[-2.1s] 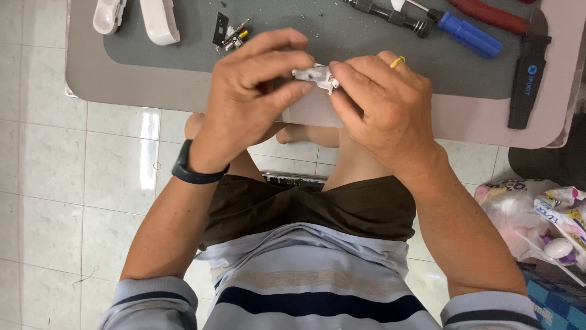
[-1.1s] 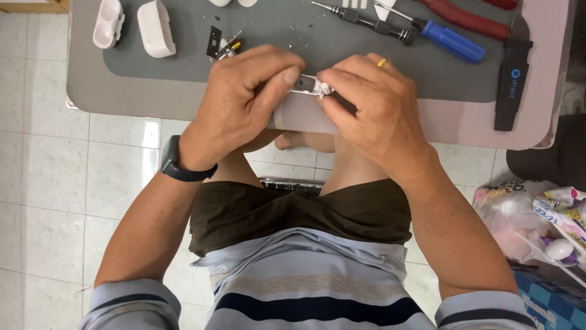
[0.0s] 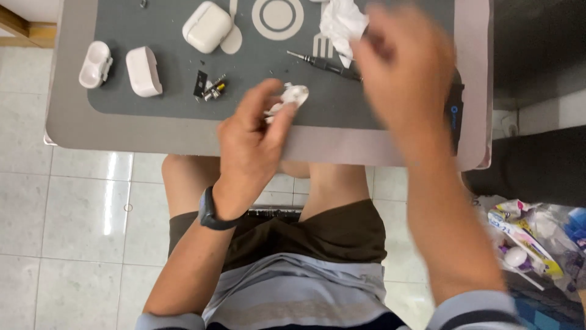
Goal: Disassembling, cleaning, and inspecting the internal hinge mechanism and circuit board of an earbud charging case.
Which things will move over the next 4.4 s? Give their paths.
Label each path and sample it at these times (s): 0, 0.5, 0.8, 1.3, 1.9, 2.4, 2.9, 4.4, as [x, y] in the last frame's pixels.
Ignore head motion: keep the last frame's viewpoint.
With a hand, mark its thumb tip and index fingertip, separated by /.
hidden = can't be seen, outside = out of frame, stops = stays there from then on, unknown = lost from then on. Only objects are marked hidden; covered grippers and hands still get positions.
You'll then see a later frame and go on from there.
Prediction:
white inner plastic frame of the earbud case: [289, 99] [296, 104] [300, 108] [288, 103] [289, 98] [278, 97] [272, 99] [271, 119]
white tissue: [343, 25] [327, 87] [317, 122] [286, 142] [320, 87] [291, 101] [316, 83] [283, 103]
left hand: [289, 110]/[280, 89] [292, 121]/[289, 101] [297, 126]/[290, 106] [276, 121]/[277, 98] [282, 119]/[276, 97] [276, 120]/[263, 95] [265, 116]/[258, 95] [279, 128]/[245, 83]

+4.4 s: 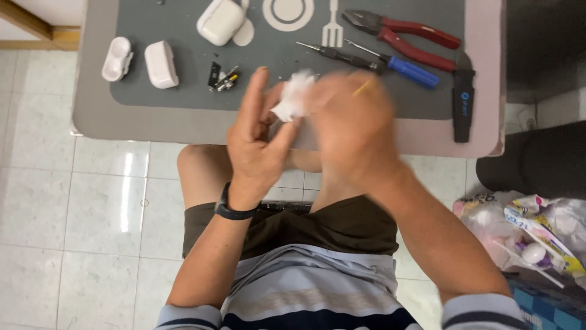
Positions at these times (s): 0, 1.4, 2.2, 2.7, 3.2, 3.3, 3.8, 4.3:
white inner plastic frame of the earbud case: [287, 108] hidden [292, 114] [290, 112] [306, 114] [304, 117] [303, 116] [307, 117]
white tissue: [299, 90] [314, 116] [311, 105] [316, 90] [358, 86] [327, 96] [321, 93] [337, 128]
left hand: [294, 118]/[262, 73] [322, 120]/[318, 96] [301, 118]/[301, 94] [296, 123]/[260, 74] [305, 125]/[271, 83] [304, 124]/[270, 82] [303, 124]/[271, 85] [309, 128]/[280, 89]
right hand: [301, 114]/[307, 94] [320, 115]/[320, 114] [328, 107]/[325, 101] [321, 99]/[315, 117] [371, 75]/[362, 83] [356, 95]/[345, 106] [340, 103]/[333, 103] [336, 112]/[327, 109]

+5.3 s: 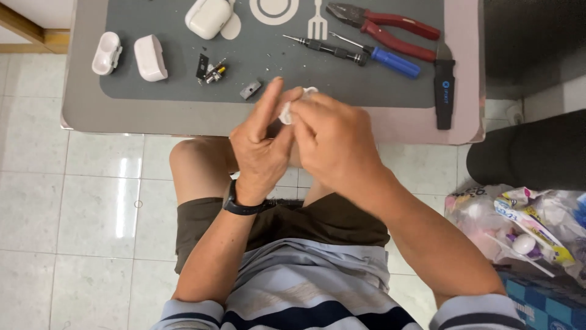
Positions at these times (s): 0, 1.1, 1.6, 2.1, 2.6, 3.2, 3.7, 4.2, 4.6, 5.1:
white inner plastic frame of the earbud case: [290, 108] [296, 96] [284, 100] [293, 87] stops
small gray plate with a hole: [251, 89] [251, 89] [251, 89] [251, 89] [251, 89] [254, 84] [262, 100] [271, 119] [280, 137] [275, 145]
white tissue: hidden [330, 75] [302, 85] [344, 72] [353, 73] [323, 88] [265, 107] [271, 110] [296, 122] [283, 125]
left hand: [302, 118]/[278, 80] [297, 111]/[265, 69] [293, 106]/[273, 70] [299, 51]/[281, 82] [245, 105]/[232, 79] [244, 87]/[258, 78] [259, 115]/[265, 91] [270, 139]/[247, 100] [285, 140]/[258, 109] [275, 141]/[272, 130]
right hand: [301, 116]/[291, 113] [361, 79]/[351, 102] [321, 86]/[312, 93] [347, 79]/[343, 71] [363, 80]/[360, 78] [344, 97]/[338, 91] [292, 108]/[288, 113] [296, 112]/[292, 116] [303, 120]/[304, 113] [297, 132]/[300, 135]

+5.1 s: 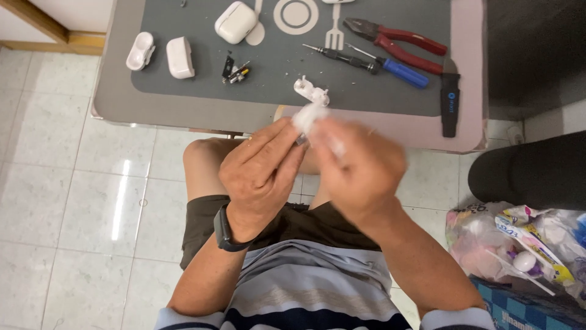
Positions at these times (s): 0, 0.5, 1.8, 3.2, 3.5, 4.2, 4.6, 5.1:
small gray plate with a hole: [301, 138] [302, 135] [291, 135] [259, 91] [250, 92] [260, 94] [265, 96] [269, 102]
white tissue: [312, 119] [335, 126] [295, 150] [404, 90] stops
left hand: [299, 137]/[298, 126] [293, 138]/[298, 129] [285, 136]/[296, 122] [261, 91]/[261, 78] [254, 93]/[249, 78] [271, 96]/[265, 82] [262, 117]/[259, 78] [276, 112]/[265, 90]
right hand: [321, 129]/[324, 131] [352, 121]/[350, 115] [294, 151]/[289, 152] unknown

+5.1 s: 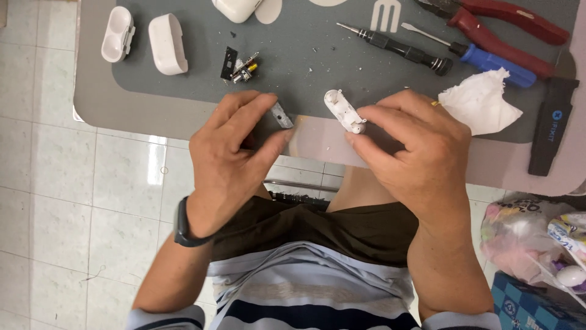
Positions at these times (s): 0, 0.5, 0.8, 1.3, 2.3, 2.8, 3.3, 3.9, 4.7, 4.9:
white inner plastic frame of the earbud case: [344, 111] [343, 113] [344, 116] [349, 117] [353, 115] [339, 123] [346, 120] [350, 116] [337, 118] [337, 116]
small gray plate with a hole: [281, 116] [326, 120] [330, 118] [338, 120] [344, 124] [339, 111] [343, 122] [344, 125] [290, 124] [290, 124]
left hand: [290, 128]/[275, 101] [331, 130]/[322, 101] [337, 131]/[324, 102] [346, 127]/[328, 101] [336, 130]/[341, 111] [340, 125]/[338, 117] [344, 130]/[340, 117] [342, 131]/[340, 117] [282, 149]/[276, 91] [317, 143]/[275, 111]
right hand: [354, 120]/[362, 117] [356, 117]/[361, 121] [359, 118]/[358, 118] [364, 120]/[361, 119] [376, 118]/[359, 104] [369, 117]/[361, 110] [376, 116]/[360, 109] [377, 117]/[362, 113] [366, 118]/[363, 109] [368, 118]/[364, 112]

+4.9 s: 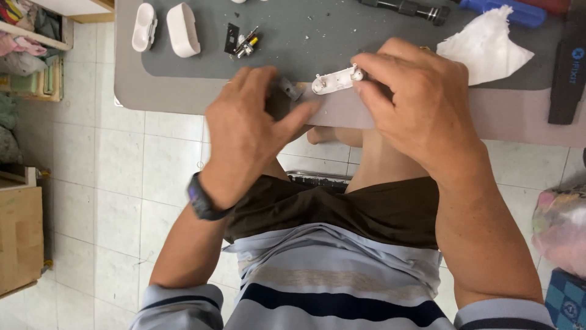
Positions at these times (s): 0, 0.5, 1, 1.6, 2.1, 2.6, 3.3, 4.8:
white inner plastic frame of the earbud case: [337, 80] [337, 82] [347, 82] [341, 81] [338, 74] [343, 65] [343, 65] hidden
small gray plate with a hole: [289, 89] [292, 91] [342, 82] [340, 80] [335, 74] [343, 63] [343, 63] hidden
white tissue: [485, 48] [485, 48] [485, 48] [485, 48] [485, 48] [485, 48] [485, 48] [263, 49]
small black circuit board assembly with a yellow part: [242, 41] [242, 41] [242, 41] [242, 41] [242, 41] [242, 41] [242, 41] [222, 63]
left hand: [315, 104]/[275, 77] [287, 98]/[281, 91] [337, 81]/[332, 77] [337, 86]/[333, 70] [316, 79]/[327, 64] [299, 87]/[303, 60] [245, 39]/[223, 60] [226, 72]/[241, 79]
right hand: [366, 77]/[360, 70] [368, 77]/[360, 69] [368, 74]/[360, 69] [376, 74]/[355, 53] [381, 70]/[349, 79] [390, 160]/[402, 175] [392, 316]/outside [308, 38]/[295, 32]

